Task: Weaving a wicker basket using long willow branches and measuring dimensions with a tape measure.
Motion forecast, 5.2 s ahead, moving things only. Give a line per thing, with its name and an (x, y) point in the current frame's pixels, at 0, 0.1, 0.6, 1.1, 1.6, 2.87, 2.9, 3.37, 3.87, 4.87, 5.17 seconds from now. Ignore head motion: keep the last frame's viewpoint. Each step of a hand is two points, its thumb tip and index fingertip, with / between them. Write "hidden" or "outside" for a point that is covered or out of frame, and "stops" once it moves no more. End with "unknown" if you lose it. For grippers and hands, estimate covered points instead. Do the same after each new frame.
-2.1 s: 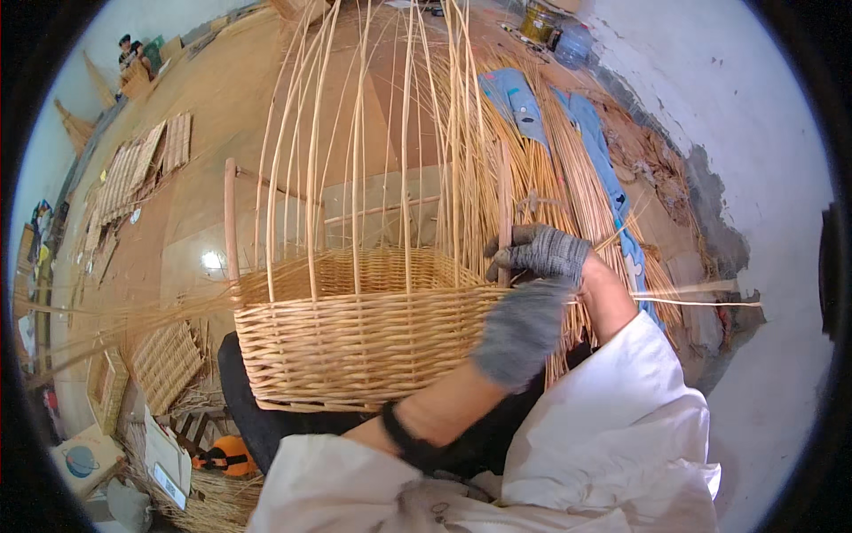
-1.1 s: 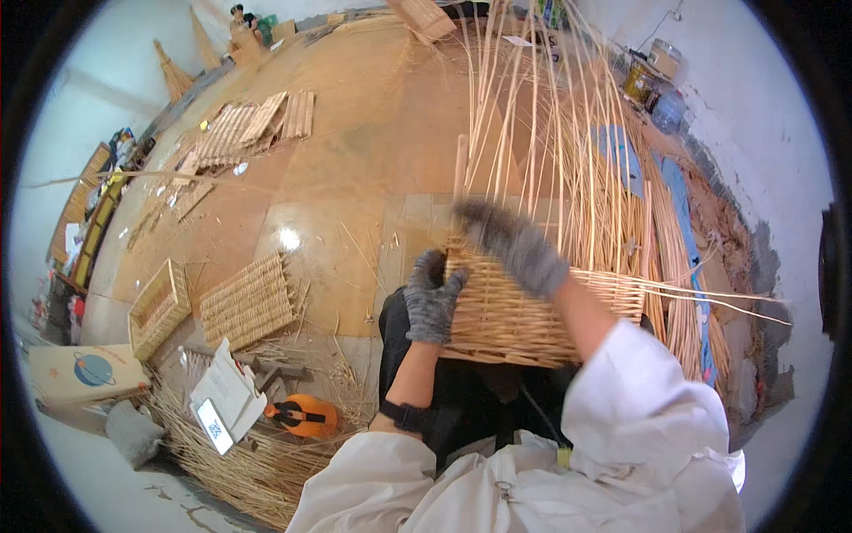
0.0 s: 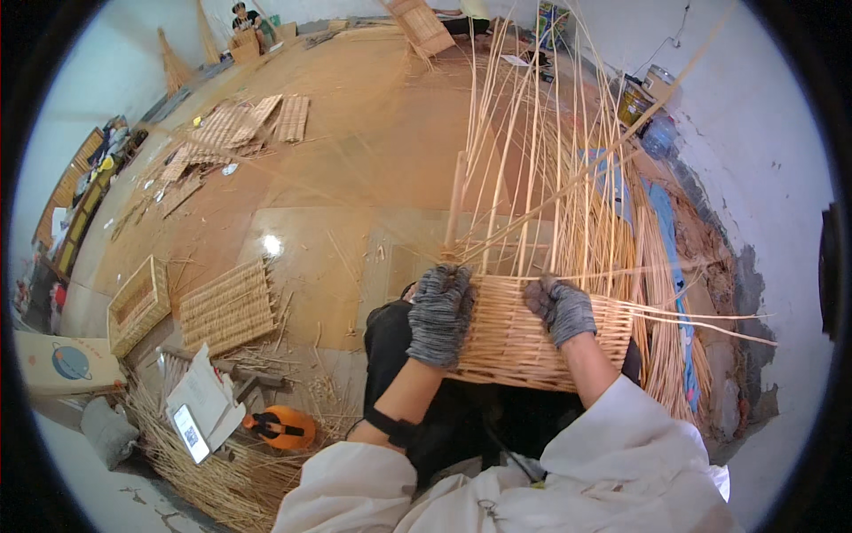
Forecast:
partly woven wicker basket: (526, 330) (525, 333) (529, 331) (524, 332) (534, 331) (504, 334) (513, 332) (524, 335) stops
left hand: (467, 289)/(461, 271) (479, 299)/(463, 274) (533, 312)/(531, 277) (610, 326)/(597, 285) (558, 320)/(546, 287) (530, 303)/(503, 280) (519, 303)/(493, 281) (588, 320)/(576, 277) (627, 332)/(607, 297) (471, 285)/(460, 270) (477, 292)/(457, 277)
right hand: (543, 276)/(540, 275) (537, 251)/(536, 251) (582, 276)/(578, 272) (615, 275)/(625, 255) (595, 291)/(599, 268) (570, 235)/(570, 225) (580, 253)/(577, 247) (632, 276)/(635, 264) (681, 320)/(684, 309) (490, 222)/(487, 219) (539, 255)/(536, 248)

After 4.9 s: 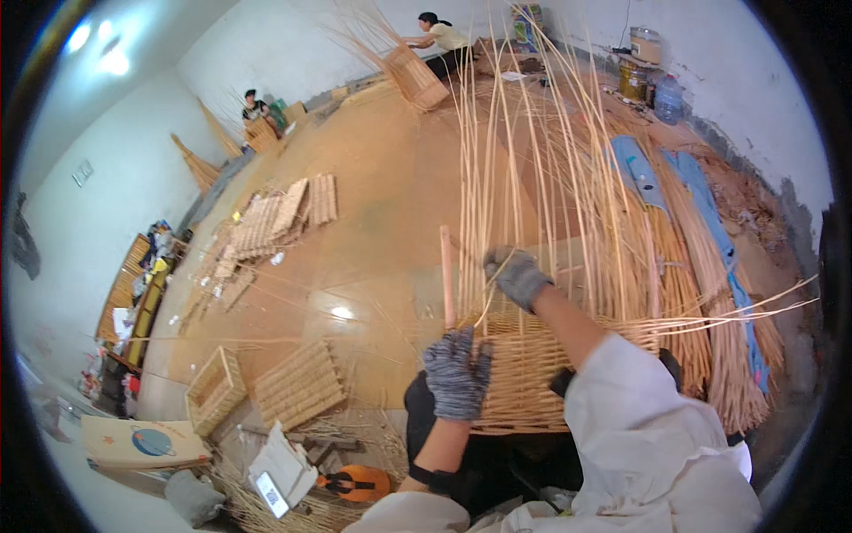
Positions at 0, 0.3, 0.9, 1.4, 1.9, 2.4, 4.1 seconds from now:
left hand: (481, 347)/(468, 335) (489, 351)/(467, 342) (610, 348)/(589, 311) (593, 356)/(577, 328) (473, 366)/(452, 345) (477, 361)/(459, 340) (606, 348)/(580, 316)
right hand: (491, 280)/(490, 276) (548, 296)/(545, 289) (625, 284)/(623, 272) (675, 310)/(675, 292) (491, 323)/(490, 321) (547, 322)/(535, 314) (634, 277)/(629, 269)

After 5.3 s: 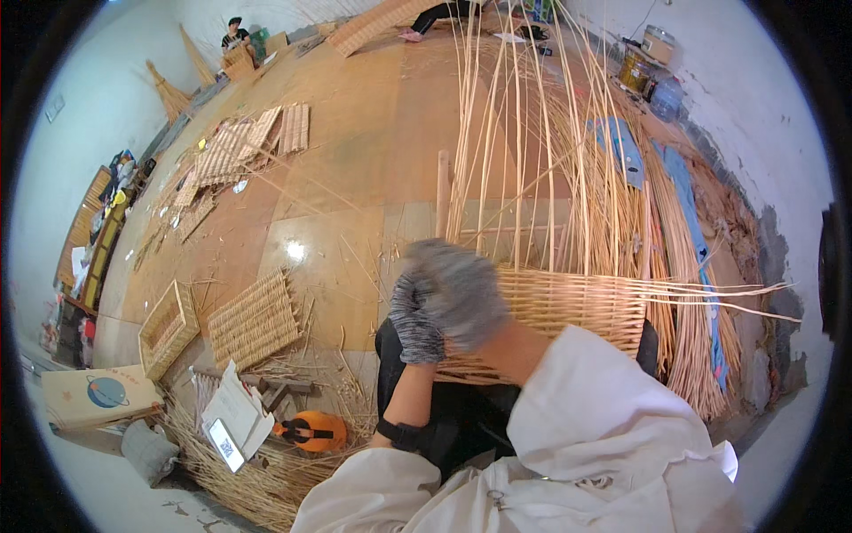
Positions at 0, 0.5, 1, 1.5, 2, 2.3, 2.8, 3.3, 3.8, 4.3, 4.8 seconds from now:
partly woven wicker basket: (532, 320) (532, 317) (523, 328) (524, 333) (523, 332) (526, 328) (515, 327) (523, 328) (532, 327) (538, 323) (530, 326)
left hand: (445, 290)/(434, 269) (492, 287)/(469, 264) (561, 300)/(535, 266) (605, 315)/(592, 288) (460, 287)/(461, 234) (472, 285)/(471, 250) (478, 267)/(450, 250) (476, 266)/(445, 249) (542, 300)/(541, 263) (481, 293)/(457, 272) (415, 283)/(417, 267)
right hand: (430, 277)/(431, 258) (505, 198)/(511, 178) (592, 224)/(595, 211) (653, 268)/(657, 244) (467, 274)/(473, 258) (546, 259)/(545, 261) (517, 206)/(528, 169) (515, 207)/(534, 164) (588, 245)/(579, 235) (617, 266)/(620, 244) (428, 283)/(433, 269)

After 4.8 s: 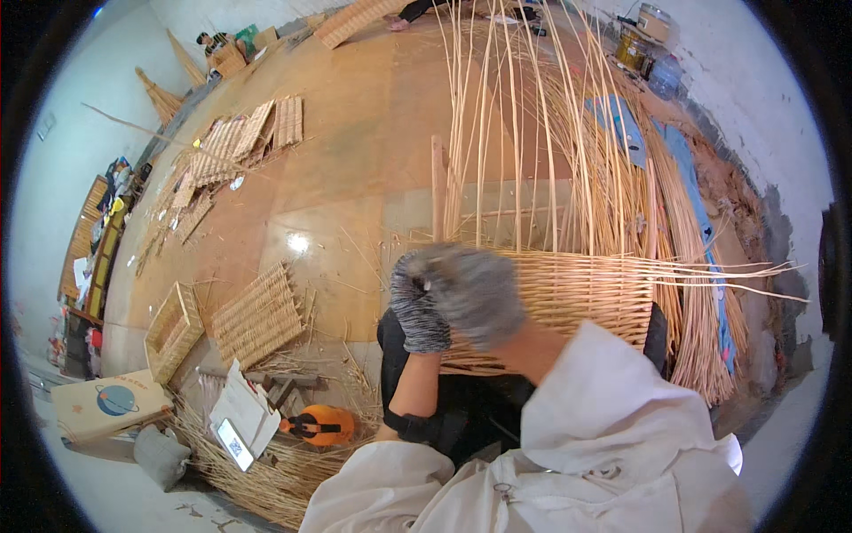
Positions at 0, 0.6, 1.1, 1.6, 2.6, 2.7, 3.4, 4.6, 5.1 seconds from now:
partly woven wicker basket: (539, 309) (541, 307) (562, 305) (537, 314) (538, 311) (541, 312) (542, 308) (533, 301) (526, 307)
left hand: (419, 267)/(420, 251) (493, 260)/(472, 245) (528, 283)/(517, 259) (456, 277)/(442, 254) (454, 272)/(443, 255) (453, 272)/(442, 256) (517, 256)/(514, 241) (462, 262)/(449, 243) (499, 262)/(481, 237)
right hand: (431, 267)/(437, 252) (579, 221)/(572, 209) (721, 252)/(724, 240) (471, 236)/(466, 233) (488, 259)/(473, 257) (491, 261)/(474, 260) (521, 193)/(519, 189) (492, 231)/(493, 215) (490, 162)/(496, 143)

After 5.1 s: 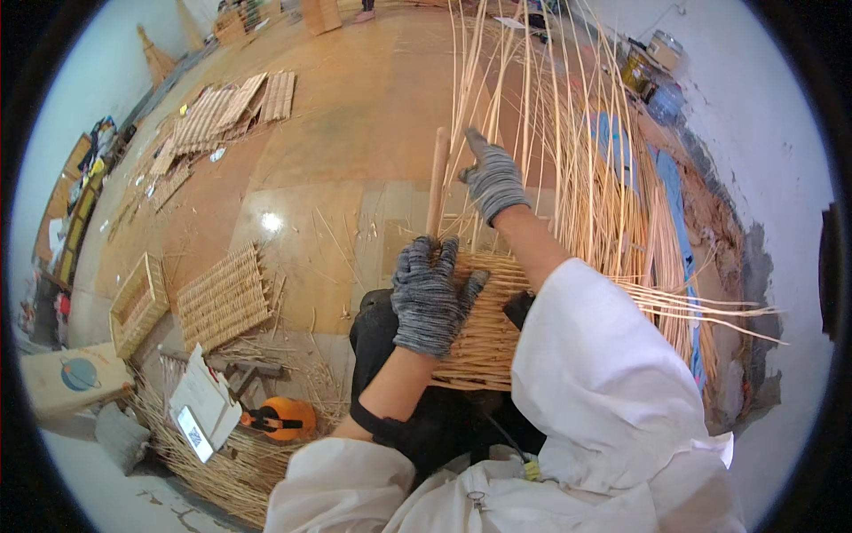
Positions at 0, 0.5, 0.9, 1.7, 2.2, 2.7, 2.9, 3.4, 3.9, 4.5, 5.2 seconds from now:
partly woven wicker basket: (499, 324) (510, 325) (497, 338) (480, 327) (510, 323) (476, 323) (486, 319) (513, 314) (497, 324) (485, 322) (512, 320)
tape measure: hidden hidden hidden hidden hidden hidden hidden (544, 470) (578, 451) (633, 412) (590, 374)
left hand: (474, 275)/(457, 248) (507, 284)/(499, 236) (498, 302)/(484, 249) (510, 300)/(502, 263) (540, 303)/(552, 276) (581, 289)/(558, 276) (573, 274)/(555, 268) (545, 397)/(575, 335) (548, 407)/(568, 347) (569, 386)/(578, 342) (574, 359)/(564, 360)
right hand: (474, 168)/(482, 149) (587, 317)/(576, 308) (597, 317)/(587, 289) (536, 187)/(539, 154) (664, 337)/(662, 330) (598, 252)/(598, 257) (660, 276)/(658, 260) (550, 469)/(551, 470) (561, 382)/(564, 382) (633, 415)/(632, 400) (578, 390)/(590, 363)

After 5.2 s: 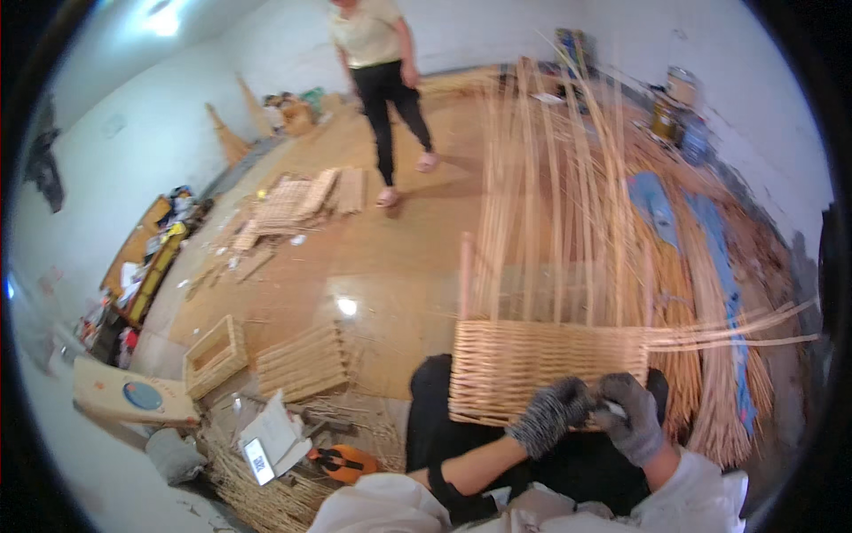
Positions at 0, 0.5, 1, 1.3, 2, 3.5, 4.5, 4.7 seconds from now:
partly woven wicker basket: (549, 370) (549, 370) (549, 370) (549, 370) (549, 370) (554, 372) (546, 348) (544, 351)
tape measure: (606, 406) (679, 246) (683, 247) (678, 245) (683, 246) hidden hidden hidden
left hand: (594, 396)/(588, 399) (455, 237)/(450, 247) (439, 231)/(433, 248) (433, 234)/(428, 244) (437, 231)/(435, 233) (582, 365)/(576, 328) (582, 370)/(568, 338) (581, 376)/(568, 342)
right hand: (593, 418)/(600, 394) (679, 246)/(685, 245) (680, 250)/(686, 251) (674, 247)/(682, 247) (678, 246)/(687, 247) (637, 345)/(637, 342) (657, 372)/(647, 372) (663, 384)/(653, 384)

